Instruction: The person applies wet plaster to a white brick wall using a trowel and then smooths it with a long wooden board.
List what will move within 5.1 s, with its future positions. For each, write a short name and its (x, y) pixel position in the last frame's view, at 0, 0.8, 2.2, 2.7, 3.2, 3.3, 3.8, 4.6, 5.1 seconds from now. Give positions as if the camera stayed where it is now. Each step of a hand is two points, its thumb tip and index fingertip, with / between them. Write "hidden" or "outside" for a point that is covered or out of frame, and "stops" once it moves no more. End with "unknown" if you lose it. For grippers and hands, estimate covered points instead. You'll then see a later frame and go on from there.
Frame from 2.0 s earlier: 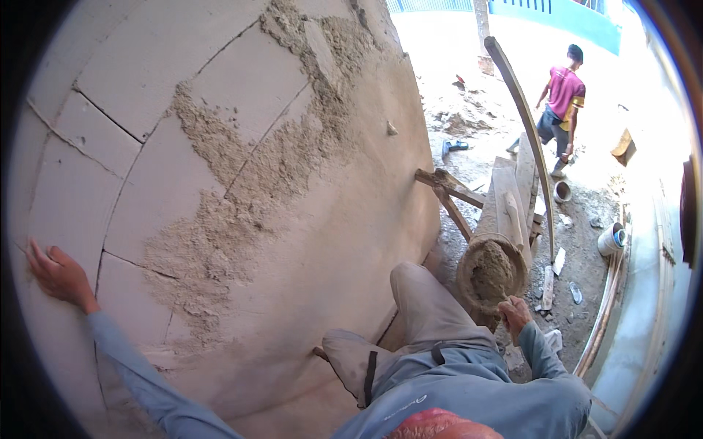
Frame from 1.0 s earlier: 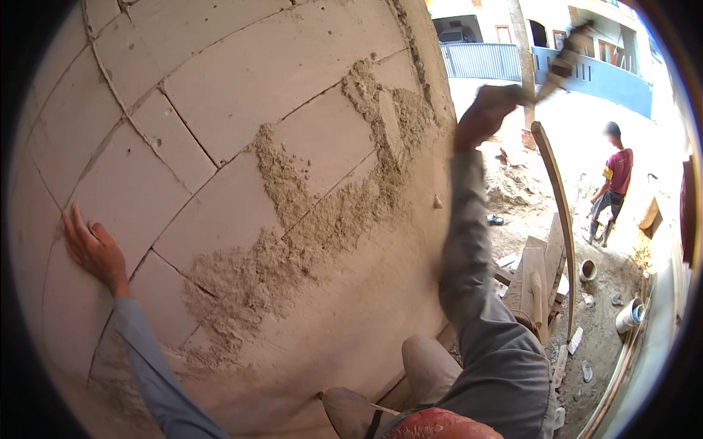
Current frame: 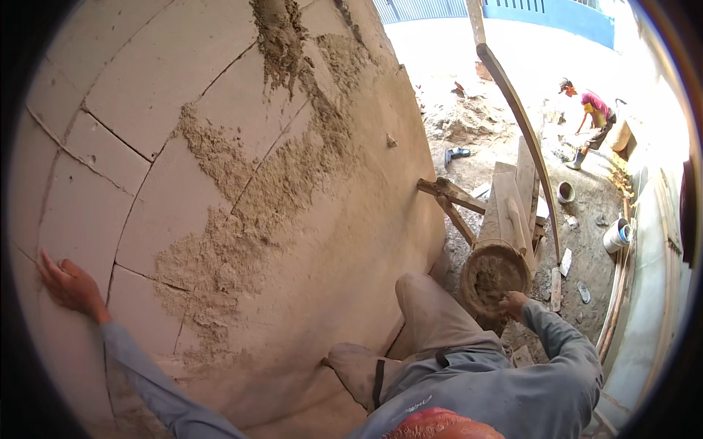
pointed metal trowel with wooden handle: (494, 292) (435, 242) (523, 278) (501, 289) (498, 283) (467, 262) outside (408, 238) (495, 295)
right hand: (502, 302)/(504, 303) (446, 265)/(445, 273) (541, 293)/(546, 286) (503, 304)/(506, 309) (506, 304)/(510, 309) (479, 287)/(483, 295) (359, 4)/outside (433, 272)/(433, 263) (498, 307)/(500, 309)

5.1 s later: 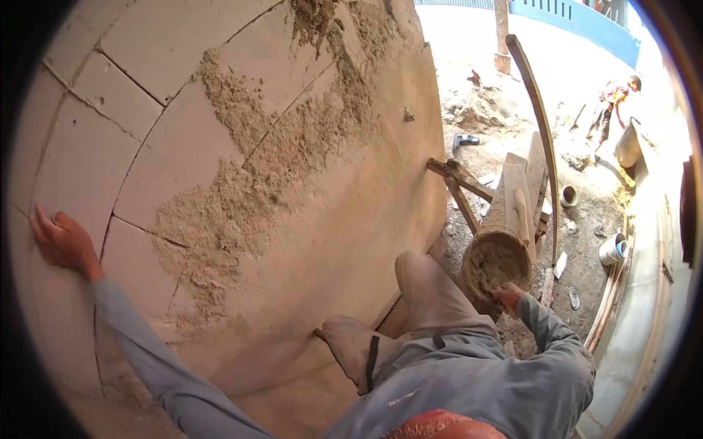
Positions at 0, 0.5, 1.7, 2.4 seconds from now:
pointed metal trowel with wooden handle: (493, 283) (504, 267) (358, 107) (492, 285)
right hand: (495, 295)/(496, 298) (503, 289)/(503, 290) (368, 167)/(369, 152) (495, 294)/(496, 302)

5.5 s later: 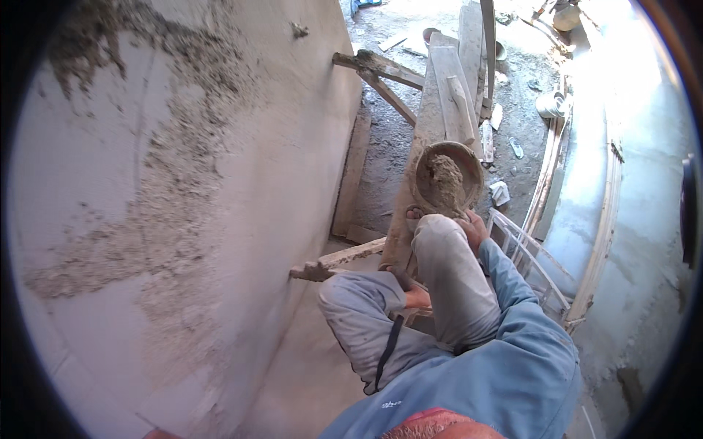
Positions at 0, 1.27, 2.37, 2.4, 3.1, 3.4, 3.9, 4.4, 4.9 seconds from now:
pointed metal trowel with wooden handle: (448, 191) hidden (477, 170) (465, 166) (451, 190) (433, 198) (457, 164) hidden hidden

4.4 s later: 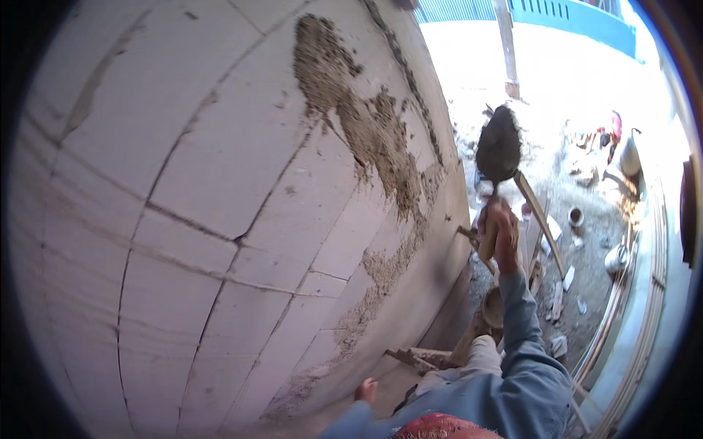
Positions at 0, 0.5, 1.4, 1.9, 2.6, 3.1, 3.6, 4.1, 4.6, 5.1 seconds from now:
pointed metal trowel with wooden handle: (498, 159) outside (515, 312) (494, 317) (489, 288) outside (548, 269) (526, 332) (508, 298) (506, 319)
left hand: (379, 381)/(372, 377) (376, 400)/(375, 403) (448, 402)/(438, 388) (447, 405)/(442, 389) (431, 391)/(431, 384) (373, 388)/(372, 385) (380, 385)/(383, 385) (434, 399)/(431, 392) (451, 399)/(441, 387) (454, 401)/(445, 391)
right hand: (499, 208)/(486, 207) (369, 67)/(379, 51) (520, 326)/(523, 324) (493, 331)/(497, 332) (494, 304)/(492, 312) (466, 39)/(462, 30) (322, 154)/(321, 139) (525, 350)/(529, 347) (507, 309)/(509, 311) (508, 322)/(513, 323)

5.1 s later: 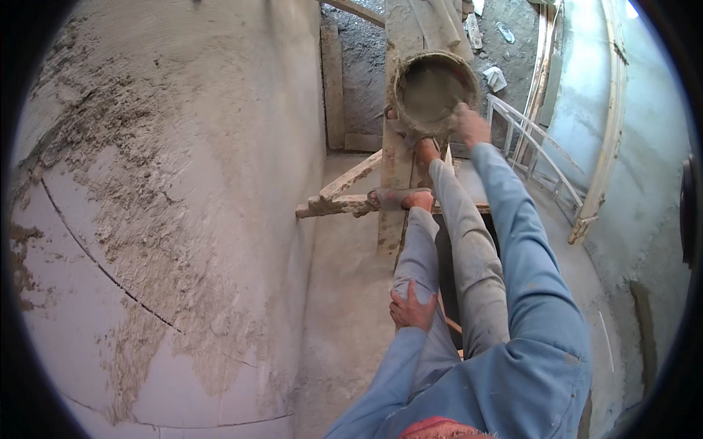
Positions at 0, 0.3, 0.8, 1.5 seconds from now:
pointed metal trowel with wooden handle: (446, 108) (421, 112) (462, 102) hidden
left hand: (434, 296)/(411, 281) (430, 299)/(410, 283) (418, 285)/(394, 269) (304, 346)/(301, 330)
right hand: (453, 115)/(462, 113) (425, 134)/(430, 136) (471, 147)/(470, 149) unknown

